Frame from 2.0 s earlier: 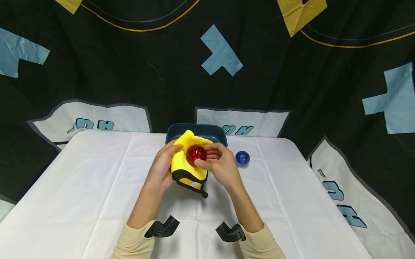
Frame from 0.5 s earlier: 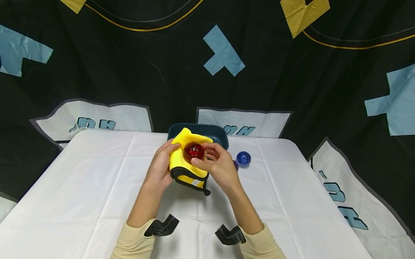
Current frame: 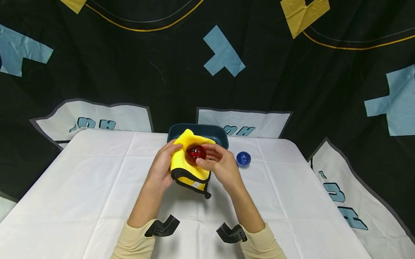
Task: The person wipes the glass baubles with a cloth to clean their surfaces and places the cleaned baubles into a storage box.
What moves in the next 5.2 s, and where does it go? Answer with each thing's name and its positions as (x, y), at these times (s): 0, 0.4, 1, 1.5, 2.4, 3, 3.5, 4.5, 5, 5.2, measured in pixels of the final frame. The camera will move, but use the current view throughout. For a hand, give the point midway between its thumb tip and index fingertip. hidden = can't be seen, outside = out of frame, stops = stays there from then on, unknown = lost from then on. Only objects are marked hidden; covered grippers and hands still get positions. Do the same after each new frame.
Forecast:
yellow cloth with black trim: (189, 163) (190, 165) (189, 163) (189, 163) (189, 163) (177, 154) (166, 150) stops
red glass ball: (196, 154) (197, 156) (205, 152) (205, 154) (206, 155) (209, 138) (200, 117) (202, 136) (203, 137) (210, 136)
left hand: (183, 142) (186, 143) (183, 141) (182, 141) (183, 142) (167, 137) (152, 134) stops
right hand: (200, 152) (201, 153) (202, 150) (200, 153) (201, 154) (210, 141) (208, 119) (207, 133) stops

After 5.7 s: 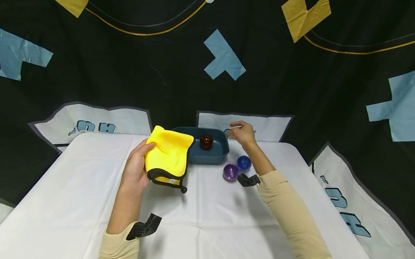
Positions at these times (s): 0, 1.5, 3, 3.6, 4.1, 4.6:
yellow cloth with black trim: (168, 156) (171, 157) (186, 164) stops
blue glass ball: (244, 163) (244, 163) (194, 157) (190, 161) stops
left hand: (157, 138) (159, 140) (179, 145) stops
right hand: (230, 130) (246, 161) (195, 155) (193, 158) (195, 153) (193, 159)

